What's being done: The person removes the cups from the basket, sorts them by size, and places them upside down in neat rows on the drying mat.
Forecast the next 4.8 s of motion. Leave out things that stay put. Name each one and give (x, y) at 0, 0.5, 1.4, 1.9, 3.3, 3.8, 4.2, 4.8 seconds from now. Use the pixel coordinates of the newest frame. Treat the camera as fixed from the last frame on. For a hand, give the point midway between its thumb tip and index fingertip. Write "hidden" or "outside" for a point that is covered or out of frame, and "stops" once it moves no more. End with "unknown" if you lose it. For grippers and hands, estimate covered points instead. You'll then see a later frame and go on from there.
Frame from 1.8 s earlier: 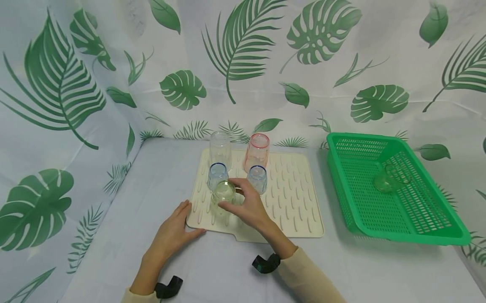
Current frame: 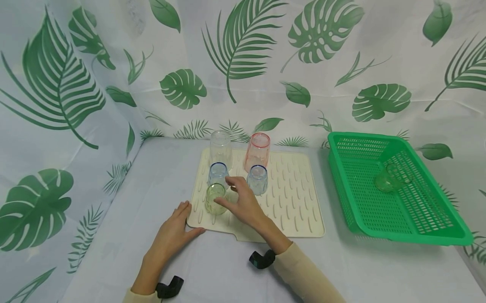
right hand: (228, 189) (243, 175) (277, 152) (307, 136) (392, 138) (401, 150) (405, 157) (403, 164)

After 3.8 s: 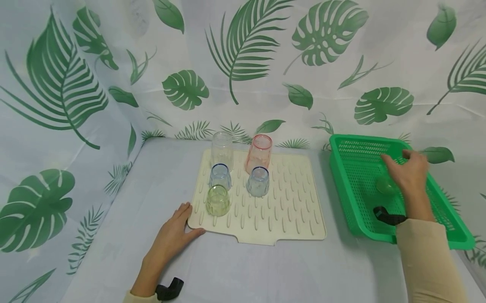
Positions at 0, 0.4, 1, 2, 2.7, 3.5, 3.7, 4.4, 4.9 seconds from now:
translucent yellow-green cup: (392, 181) (392, 181) (392, 181) (386, 181) (386, 180) (393, 157) (390, 154) (364, 156) (344, 166)
right hand: (403, 153) (407, 160) (405, 167) (401, 177) (407, 166) (409, 150) (404, 147) (373, 152) (354, 162)

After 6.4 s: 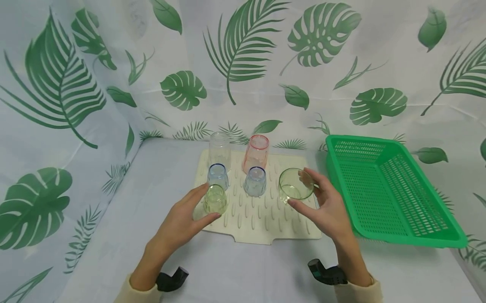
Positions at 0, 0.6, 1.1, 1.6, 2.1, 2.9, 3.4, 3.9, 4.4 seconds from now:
translucent yellow-green cup: (295, 186) (271, 202) (259, 212) (253, 220) (251, 221) (247, 213) (258, 210) (264, 208) (270, 204)
left hand: (223, 200) (248, 206) (259, 214) (260, 222) (260, 221) (251, 216) (252, 216) (251, 215) (237, 203)
right hand: (305, 185) (280, 201) (267, 211) (261, 220) (259, 221) (260, 219) (273, 208) (278, 202) (284, 197)

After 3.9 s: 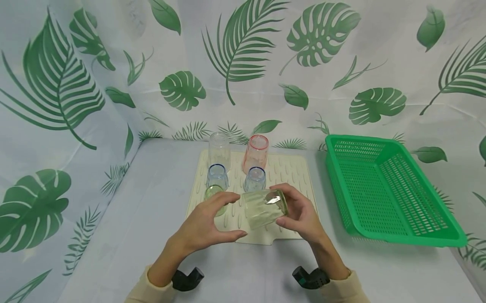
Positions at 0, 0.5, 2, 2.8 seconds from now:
translucent yellow-green cup: (264, 208) (270, 205) (258, 201) (255, 203)
left hand: (251, 215) (237, 204) (204, 215) (203, 217)
right hand: (278, 202) (283, 197) (268, 195) (263, 198)

